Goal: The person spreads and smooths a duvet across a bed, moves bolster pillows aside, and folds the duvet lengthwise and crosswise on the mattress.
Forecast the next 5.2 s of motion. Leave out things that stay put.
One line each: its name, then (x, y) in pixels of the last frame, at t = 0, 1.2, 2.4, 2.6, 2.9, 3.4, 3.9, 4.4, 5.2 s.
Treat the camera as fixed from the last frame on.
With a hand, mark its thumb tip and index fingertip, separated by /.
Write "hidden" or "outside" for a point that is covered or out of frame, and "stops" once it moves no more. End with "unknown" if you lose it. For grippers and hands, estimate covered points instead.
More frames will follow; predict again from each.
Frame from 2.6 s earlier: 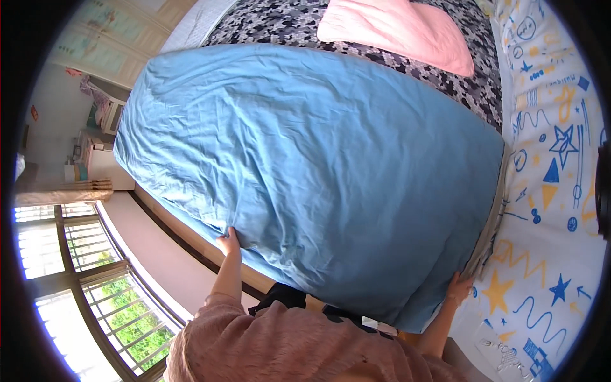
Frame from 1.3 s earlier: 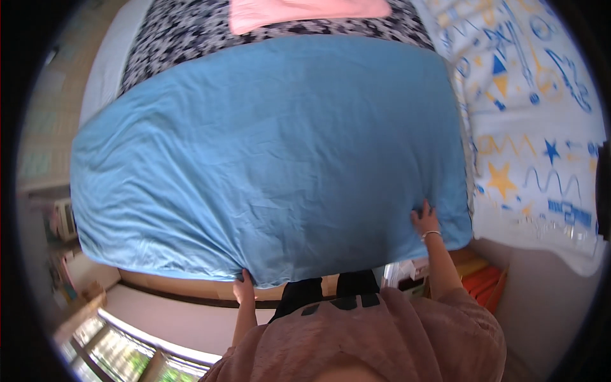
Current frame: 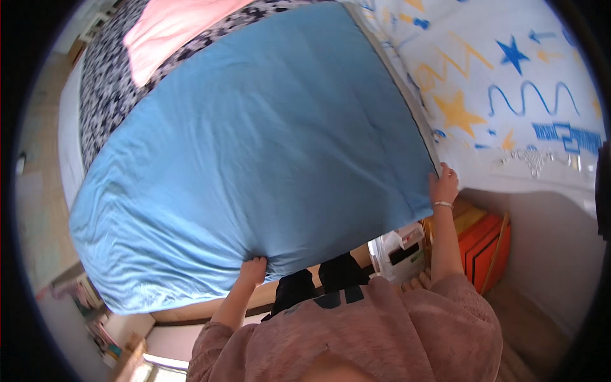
blue duvet: (263, 158) (157, 238) (125, 242) (125, 242) (126, 231) (130, 218) (138, 214) (135, 223) (127, 251)
left hand: (264, 270)/(262, 263) (174, 282)/(181, 284) (158, 301)/(160, 302) (134, 281)/(126, 275) (138, 283)/(133, 280) (112, 196)/(108, 193) (113, 189)/(113, 190) (126, 296)/(127, 295) (141, 310)/(143, 308)
right hand: (429, 179)/(441, 169) (256, 266)/(252, 260) (155, 256)/(150, 247) (136, 243)/(130, 232) (147, 239)/(142, 227) (150, 237)/(146, 227) (151, 237)/(147, 227) (151, 236)/(145, 226) (153, 229)/(147, 219)

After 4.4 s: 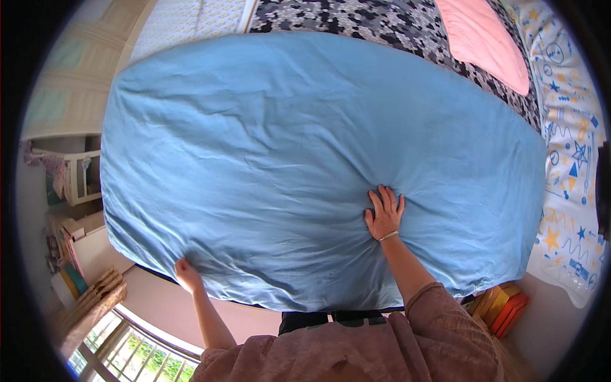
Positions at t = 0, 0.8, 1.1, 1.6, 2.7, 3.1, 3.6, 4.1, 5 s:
blue duvet: (315, 167) (257, 195) (221, 198) (189, 190) (159, 170) (144, 184) (116, 196) (165, 237) (297, 182)
left hand: (185, 258)/(186, 257) (195, 282)/(194, 278) (163, 266)/(168, 264) (159, 276)/(160, 275) (127, 240)/(133, 239) (115, 234)/(122, 230) (94, 250)/(91, 237) (118, 292)/(115, 284) (200, 267)/(205, 254)
right hand: (370, 211)/(373, 194) (374, 203)/(377, 186) (318, 240)/(317, 223) (244, 265)/(244, 241) (155, 234)/(157, 225) (121, 232)/(123, 219) (90, 220)/(102, 211) (106, 246)/(105, 232) (263, 266)/(284, 257)

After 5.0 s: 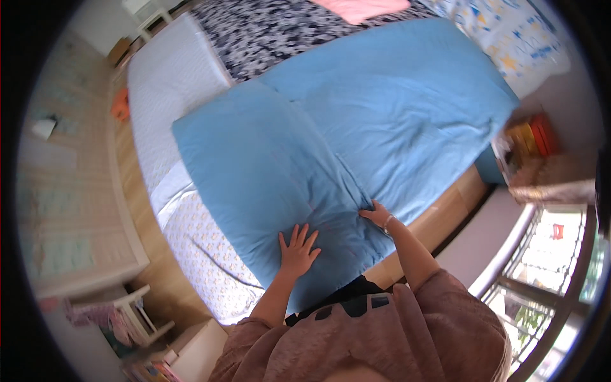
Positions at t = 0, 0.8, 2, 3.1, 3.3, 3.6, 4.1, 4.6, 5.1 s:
blue duvet: (334, 143) (386, 134) (369, 116) (399, 105) (390, 113) (384, 121) (360, 138) (382, 118) (352, 102)
left hand: (318, 250)/(315, 233) (314, 231)/(312, 222) (288, 131)/(274, 113) (370, 90)/(351, 82) (360, 111)/(350, 96) (276, 207)/(252, 216) (290, 266)/(295, 270) (305, 276)/(314, 273) (315, 193)/(310, 182)
right hand: (359, 213)/(366, 203) (406, 189)/(409, 176) (361, 234)/(362, 214) (429, 177)/(425, 167) (427, 179)/(426, 173) (429, 183)/(432, 184) (432, 181)/(438, 179) (420, 191)/(421, 175) (452, 235)/(450, 240)

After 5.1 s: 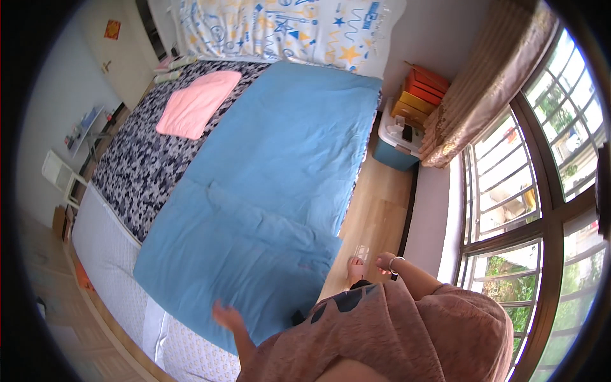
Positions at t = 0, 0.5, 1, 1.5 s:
left hand: (229, 307)/(220, 302) (306, 244)/(287, 235) (310, 242)/(299, 241) (331, 164)/(328, 168)
right hand: (377, 264)/(378, 268) (429, 255)/(427, 258) (404, 204)/(403, 208) (400, 142)/(399, 144)

